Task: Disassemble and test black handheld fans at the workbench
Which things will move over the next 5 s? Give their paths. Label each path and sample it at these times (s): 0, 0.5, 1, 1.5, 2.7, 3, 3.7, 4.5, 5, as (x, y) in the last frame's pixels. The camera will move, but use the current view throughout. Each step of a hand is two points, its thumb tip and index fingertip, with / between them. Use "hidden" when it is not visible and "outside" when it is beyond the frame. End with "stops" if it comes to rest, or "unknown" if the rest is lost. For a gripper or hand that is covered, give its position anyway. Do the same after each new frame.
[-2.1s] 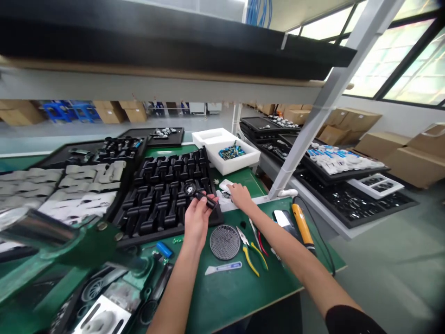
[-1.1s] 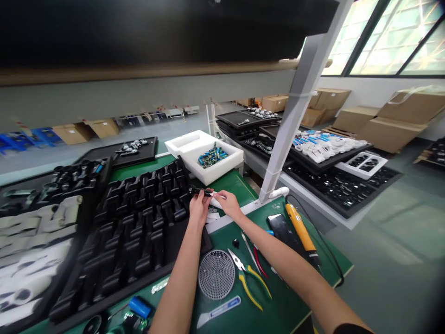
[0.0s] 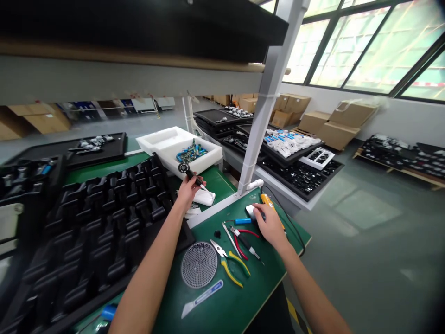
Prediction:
left hand: (193, 174)/(196, 173) (197, 174)/(199, 172) (195, 179)/(198, 177) (195, 180)/(198, 179) (198, 182)/(199, 180) (197, 180)/(200, 180) stops
right hand: (253, 206)/(248, 204) (204, 185)/(201, 192) (205, 192)/(203, 195) (263, 235)/(262, 225) (261, 230)/(260, 221) stops

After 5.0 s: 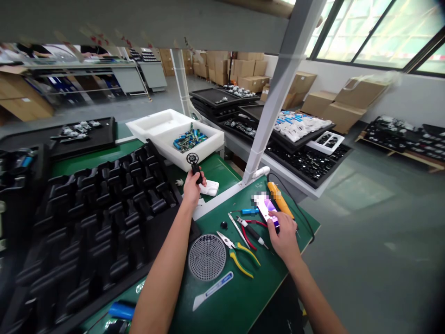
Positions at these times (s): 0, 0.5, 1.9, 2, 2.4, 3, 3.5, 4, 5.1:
black handheld fan body: (195, 166) (193, 167) (215, 223) (223, 272) outside outside outside outside outside
small black fan impeller: (224, 225) (224, 225) hidden hidden hidden (224, 234) outside outside hidden
left hand: (197, 168)/(201, 169) (198, 169)/(200, 169) (226, 231)/(222, 224) (232, 277)/(232, 268) outside outside outside/(200, 326) outside/(202, 327) outside
right hand: (271, 220)/(269, 214) (272, 219)/(270, 213) (239, 264)/(233, 251) (241, 266)/(234, 254) (225, 227)/(222, 226) (224, 237)/(224, 235) outside outside outside

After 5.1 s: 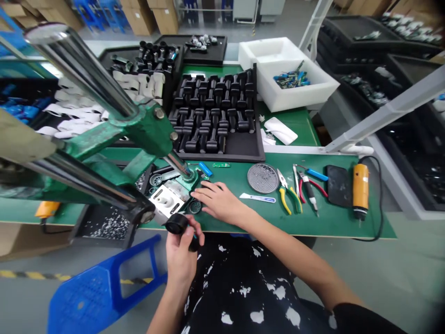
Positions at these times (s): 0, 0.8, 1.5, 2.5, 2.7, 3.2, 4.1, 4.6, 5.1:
black handheld fan body: (182, 229) (250, 200) (268, 220) (246, 196) (249, 186) (249, 198) (251, 203) stops
orange electric screwdriver: (360, 188) (360, 188) (360, 188) (369, 188) (418, 193) (412, 145) (303, 146) stops
black fan housing half: (197, 202) (255, 198) hidden hidden hidden hidden hidden hidden hidden
left hand: (193, 225)/(190, 220) (242, 202)/(246, 193) (274, 234)/(271, 214) (253, 191)/(251, 185) (256, 188)/(252, 185) (254, 202)/(255, 190) (260, 210)/(259, 196) stops
right hand: (204, 204)/(195, 195) (251, 208)/(249, 195) (291, 194)/(264, 209) (367, 187)/(370, 192) (428, 191)/(400, 189) (412, 158)/(354, 150) (290, 150)/(281, 150) (287, 151)/(279, 152) (291, 151)/(281, 151)

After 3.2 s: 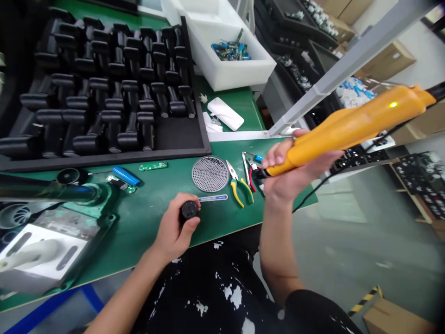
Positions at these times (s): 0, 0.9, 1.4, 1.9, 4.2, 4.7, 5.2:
black handheld fan body: (188, 212) (193, 217) (194, 216) (195, 216) (215, 215) (217, 216) (219, 215)
orange electric screwdriver: (341, 132) (242, 135) (241, 136) (243, 136) hidden (309, 202) (359, 226)
left hand: (196, 216)/(197, 199) (206, 223)/(202, 205) (207, 221)/(203, 205) (207, 221)/(203, 205) (222, 224)/(222, 210) (223, 224)/(222, 208) (224, 225)/(225, 212)
right hand: (343, 147)/(293, 139) (229, 142)/(223, 141) (226, 145)/(220, 144) (231, 143)/(223, 142) unknown

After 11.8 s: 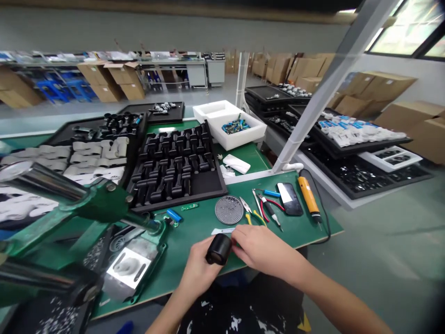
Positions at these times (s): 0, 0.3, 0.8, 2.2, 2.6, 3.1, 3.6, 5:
black handheld fan body: (219, 250) (218, 244) (204, 237) (208, 229) (212, 230) (218, 229) stops
left hand: (228, 252)/(226, 255) (232, 254)/(226, 257) (218, 233)/(218, 238) (210, 234)/(212, 222) (220, 245)/(217, 225) (222, 247)/(219, 226) (222, 251)/(222, 230) (224, 248)/(218, 224)
right hand: (233, 246)/(238, 247) (231, 255)/(236, 249) (232, 237)/(229, 242) (227, 246)/(222, 242) (229, 247)/(227, 249) (225, 247)/(228, 249) (222, 247)/(231, 249) (228, 250)/(229, 250)

